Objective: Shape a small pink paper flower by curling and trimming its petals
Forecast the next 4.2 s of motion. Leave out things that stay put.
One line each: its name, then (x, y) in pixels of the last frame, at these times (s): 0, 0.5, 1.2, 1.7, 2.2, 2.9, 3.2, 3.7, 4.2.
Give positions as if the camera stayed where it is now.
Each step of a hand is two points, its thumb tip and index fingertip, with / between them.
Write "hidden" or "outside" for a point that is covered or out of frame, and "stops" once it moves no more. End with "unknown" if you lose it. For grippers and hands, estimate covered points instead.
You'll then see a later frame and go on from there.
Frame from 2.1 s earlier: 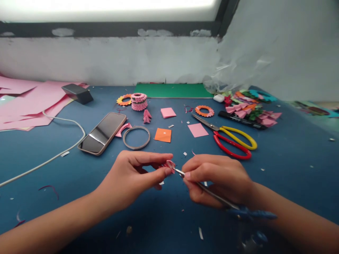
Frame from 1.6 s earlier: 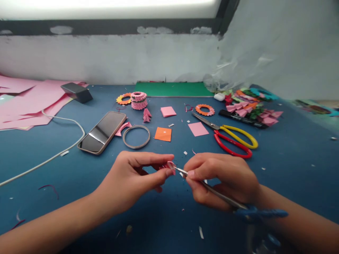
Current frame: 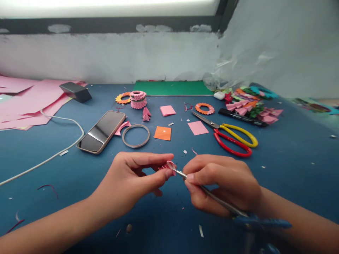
blue and silver drawing compass: (240, 214) (241, 215) (243, 216) (243, 216) (243, 216) (243, 217) (242, 216) (244, 222) (244, 223)
right hand: (192, 177)/(198, 195) (194, 179)/(198, 195) (194, 181)/(201, 198) (194, 181)/(199, 198) (194, 180)/(200, 197) (193, 178)/(200, 197) (193, 180)/(201, 199) (194, 186)/(203, 202) (192, 185)/(203, 201)

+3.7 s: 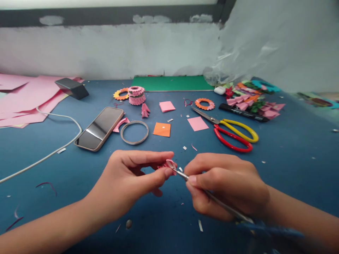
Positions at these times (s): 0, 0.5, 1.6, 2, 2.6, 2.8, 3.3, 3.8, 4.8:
blue and silver drawing compass: (245, 219) (246, 220) (244, 218) (243, 220) (241, 227) (246, 227) (255, 232) (230, 216) (190, 189)
left hand: (176, 171)/(177, 157) (175, 170)/(177, 154) (178, 173)/(179, 158) (178, 172)/(179, 157) (175, 167)/(176, 156) (175, 169)/(175, 158) (174, 167)/(174, 158) (169, 160)/(173, 153) (178, 180)/(184, 162)
right hand: (193, 183)/(203, 199) (192, 182)/(203, 198) (191, 180)/(203, 198) (191, 182)/(202, 197) (192, 184)/(198, 200) (193, 185)/(202, 200) (196, 195)/(202, 210) unknown

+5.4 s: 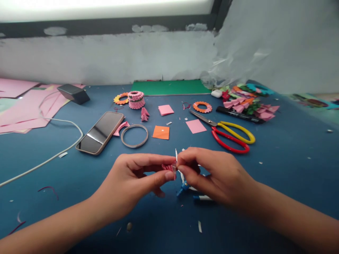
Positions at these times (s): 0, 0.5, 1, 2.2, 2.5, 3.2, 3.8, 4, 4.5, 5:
pink pleated paper flower: (169, 169) (167, 163) (164, 160) (163, 163) (161, 161) (163, 164) (163, 164) (164, 165) (162, 163) (162, 160)
blue and silver drawing compass: (188, 188) (188, 188) (199, 192) hidden hidden hidden hidden hidden hidden hidden
left hand: (175, 176)/(179, 163) (171, 167)/(173, 157) (169, 163)/(170, 153) (172, 166)/(174, 156) (167, 164)/(168, 153) (168, 165)/(169, 153) (169, 166)/(170, 155) (169, 168)/(171, 155) (167, 164)/(168, 152) (166, 161)/(166, 150)
right hand: (181, 169)/(180, 173) (188, 148)/(184, 151) (186, 168)/(183, 173) (192, 174)/(190, 185) (194, 174)/(192, 182) (195, 175)/(192, 184) (194, 177)/(193, 184) (194, 173)/(193, 181) (196, 172)/(195, 178) (196, 179)/(193, 186)

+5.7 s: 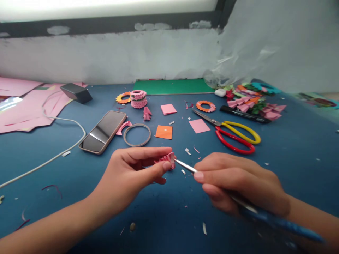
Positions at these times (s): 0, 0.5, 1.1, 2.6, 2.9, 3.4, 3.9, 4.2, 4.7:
blue and silver drawing compass: (252, 211) (255, 218) (254, 218) (252, 215) (251, 214) hidden hidden hidden (250, 209)

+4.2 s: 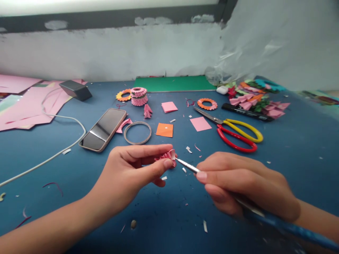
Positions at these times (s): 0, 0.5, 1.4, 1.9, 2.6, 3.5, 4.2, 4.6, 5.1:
pink pleated paper flower: (168, 157) (170, 162) (169, 158) (171, 165) (169, 160) (161, 146) (164, 149) (165, 156) (169, 161)
blue and silver drawing compass: (256, 212) (254, 209) (266, 216) (228, 193) (234, 179) (188, 165) stops
small folded pink paper petal: hidden hidden hidden hidden hidden (166, 165) (173, 163) (173, 159) (175, 161)
left hand: (174, 160)/(174, 147) (177, 167)/(178, 154) (175, 162)/(176, 149) (173, 172)/(181, 158) (172, 165)/(177, 152) (164, 150)/(164, 140) (170, 155)/(169, 145) (172, 161)/(176, 153) (174, 168)/(180, 163)
right hand: (204, 178)/(199, 185) (202, 179)/(197, 182) (205, 187)/(200, 190) (181, 171)/(199, 173) (191, 154)/(209, 159) (166, 166)/(170, 166) (180, 162)/(170, 167) (184, 161)/(176, 162) (179, 162)/(175, 160)

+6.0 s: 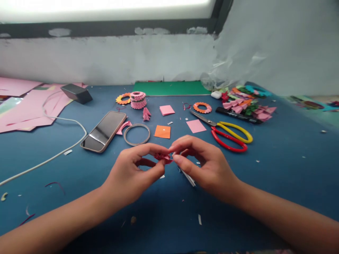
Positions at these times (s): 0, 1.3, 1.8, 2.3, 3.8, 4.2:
pink pleated paper flower: (164, 158) (168, 178) stops
red and yellow scissors: (218, 128) (219, 128) (209, 114) (202, 122) (190, 137) (190, 137)
thin grey tape roll: (137, 135) (134, 127) (137, 125) (136, 131) (139, 124) (141, 126)
left hand: (165, 161)/(170, 155) (137, 138)/(147, 131) (134, 128)/(142, 124) (146, 135)/(147, 130) (149, 129)/(144, 119) (151, 132)/(146, 122)
right hand: (174, 157)/(171, 153) (220, 136)/(227, 132) (209, 125)/(215, 111) (197, 133)/(204, 117) (184, 152)/(192, 133) (184, 151)/(192, 134)

